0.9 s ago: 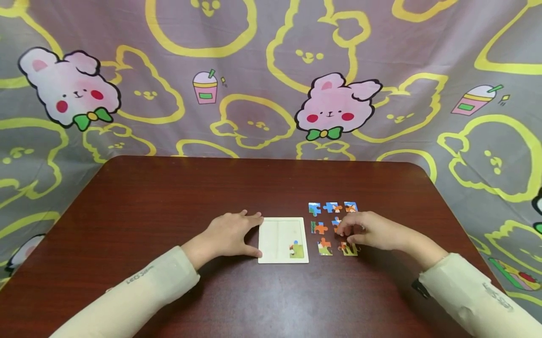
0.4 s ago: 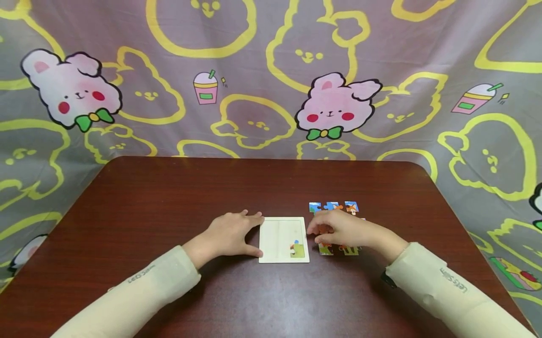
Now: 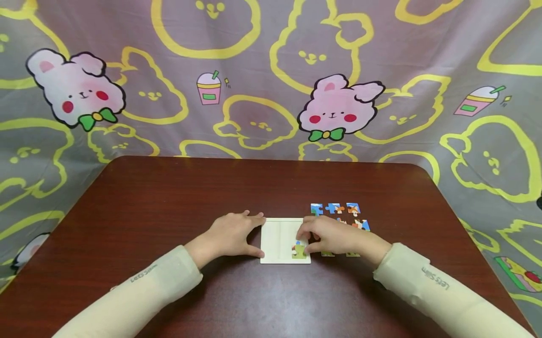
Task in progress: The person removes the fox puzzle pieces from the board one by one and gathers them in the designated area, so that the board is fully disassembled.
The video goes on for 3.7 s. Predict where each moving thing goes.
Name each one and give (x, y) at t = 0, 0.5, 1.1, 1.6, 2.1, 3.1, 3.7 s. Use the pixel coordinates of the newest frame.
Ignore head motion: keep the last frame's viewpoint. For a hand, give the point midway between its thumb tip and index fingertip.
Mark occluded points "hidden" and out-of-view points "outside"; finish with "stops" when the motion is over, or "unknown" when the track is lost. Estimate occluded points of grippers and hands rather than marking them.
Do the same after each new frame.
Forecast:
green corner puzzle piece: (299, 251) (299, 251) (299, 251) (299, 251) (309, 249) (352, 241) hidden
right hand: (300, 248) (299, 252) (299, 249) (299, 247) (310, 244) (351, 235) unknown

